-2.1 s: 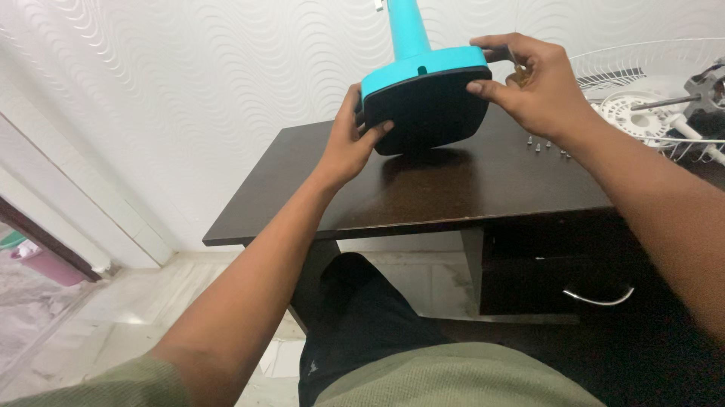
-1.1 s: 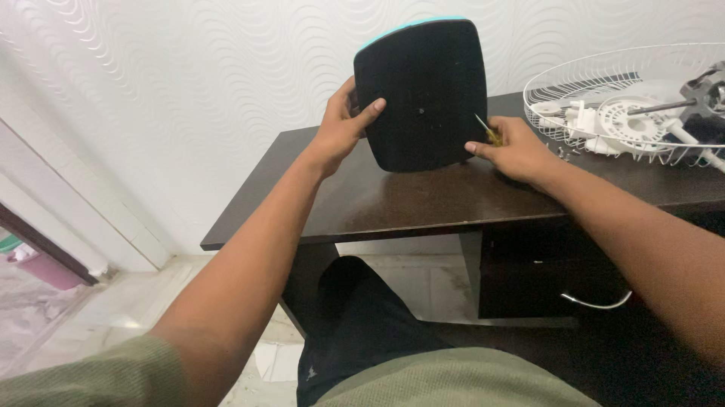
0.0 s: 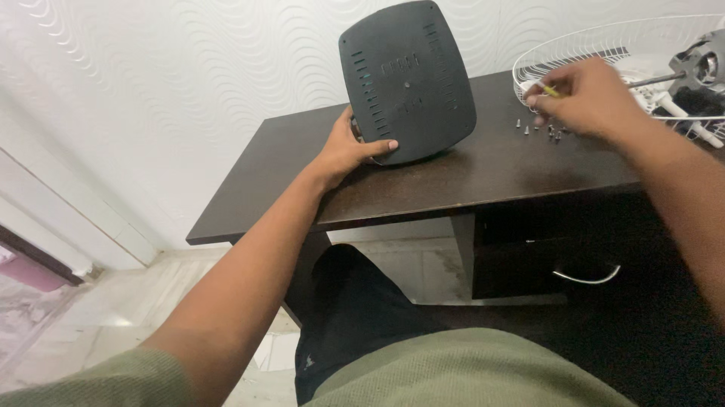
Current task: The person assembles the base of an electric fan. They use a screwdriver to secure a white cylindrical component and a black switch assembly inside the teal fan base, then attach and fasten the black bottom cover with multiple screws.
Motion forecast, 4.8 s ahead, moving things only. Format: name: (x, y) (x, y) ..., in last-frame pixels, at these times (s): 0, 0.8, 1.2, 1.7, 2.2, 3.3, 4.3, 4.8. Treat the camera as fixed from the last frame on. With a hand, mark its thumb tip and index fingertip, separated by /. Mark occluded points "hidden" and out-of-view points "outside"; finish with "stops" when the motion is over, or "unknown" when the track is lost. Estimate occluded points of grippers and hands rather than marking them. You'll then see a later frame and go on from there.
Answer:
teal fan base with black bottom cover: (407, 84) (405, 86) (406, 80) (421, 70) (425, 70) (415, 72) (409, 73) (409, 72)
yellow screwdriver: (549, 90) (520, 115) (503, 104) (460, 120) (456, 127) (452, 138) (472, 135) (460, 128)
small silver screw: (527, 131) (525, 134) (470, 128) (435, 133) (432, 139) (428, 142) (427, 135) (428, 133)
left hand: (392, 146)/(372, 109) (392, 147)/(375, 110) (398, 127)/(380, 116) (425, 116)/(410, 104) (424, 120)/(412, 106) (425, 120)/(412, 105) (421, 118)/(403, 102) (429, 125)/(401, 97)
right hand: (533, 103)/(535, 98) (527, 137)/(535, 125) (475, 132)/(480, 131) (439, 133)/(444, 128) (437, 139)/(438, 133) (432, 146)/(442, 137) (470, 134)/(471, 111) (464, 127)/(459, 125)

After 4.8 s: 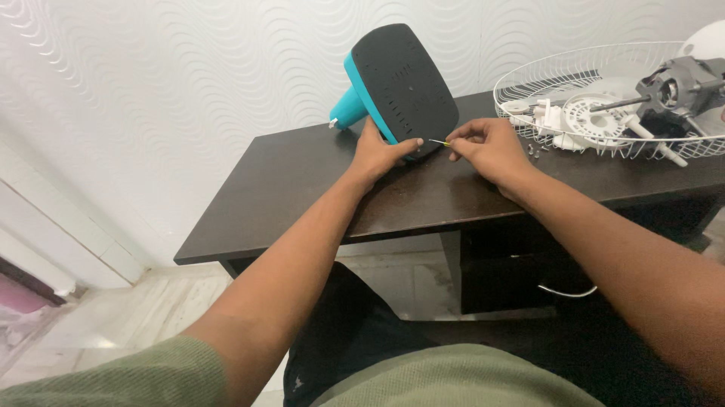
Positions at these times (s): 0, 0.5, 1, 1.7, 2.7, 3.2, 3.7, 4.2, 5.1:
yellow screwdriver: (449, 145) (464, 131) (461, 133) (448, 144) (447, 151) (446, 150) (445, 148) (446, 146) (425, 143)
left hand: (419, 142)/(391, 114) (412, 133)/(390, 114) (413, 134)/(392, 116) (408, 133)/(388, 113) (402, 131)/(380, 114) stops
right hand: (452, 143)/(448, 141) (450, 133)/(448, 133) (445, 136)/(442, 135) (447, 131)/(459, 131) (432, 156)/(441, 146) (438, 155)/(445, 144) (435, 153)/(447, 143) (432, 153)/(448, 147) (422, 152)/(436, 133)

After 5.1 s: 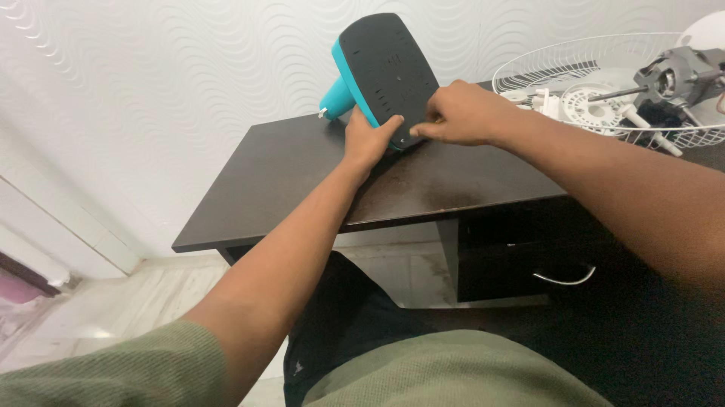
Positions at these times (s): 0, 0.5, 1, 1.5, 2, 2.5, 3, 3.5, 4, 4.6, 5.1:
yellow screwdriver: (423, 132) (424, 131) (426, 132) (426, 132) (425, 130) (423, 131) (418, 132) (413, 135) (417, 140) (399, 145) (407, 144)
right hand: (419, 141)/(434, 122) (419, 142)/(424, 123) (424, 142)/(425, 125) (424, 142)/(425, 128) (423, 141)/(420, 127) (418, 143)/(418, 127) (416, 142)/(415, 126) (414, 143)/(412, 126) (414, 150)/(418, 132) (405, 147)/(415, 141) (409, 138)/(420, 151)

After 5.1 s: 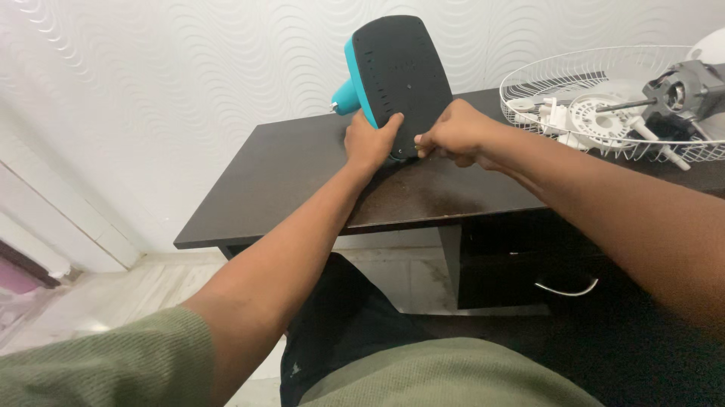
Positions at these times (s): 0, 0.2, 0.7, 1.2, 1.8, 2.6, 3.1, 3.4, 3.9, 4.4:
teal fan base with black bottom cover: (399, 84) (399, 85) (399, 85) (400, 85) (400, 83) (365, 67) (388, 69) (399, 76) (412, 81) (412, 82)
yellow screwdriver: (415, 147) (412, 150) (414, 148) (411, 148) (442, 150) (467, 157) stops
small silver screw: hidden hidden hidden (501, 130) (501, 130) (501, 130) (492, 120) (454, 124) (445, 129) (449, 138)
left hand: (398, 115)/(385, 109) (399, 115)/(386, 108) (400, 114)/(388, 112) (400, 114)/(390, 112) (400, 110)/(388, 106) (356, 91)/(329, 98) (369, 90)/(345, 93) (383, 105)/(355, 92) (379, 105)/(373, 89) (382, 109)/(378, 94)
right hand: (416, 141)/(427, 154) (418, 152)/(430, 149) (421, 154)/(424, 151) (417, 151)/(421, 149) (426, 152)/(428, 149) (494, 106)/(494, 100) (507, 126)/(496, 125) (459, 131)/(462, 123) (448, 135)/(454, 133) (450, 142)/(451, 133)

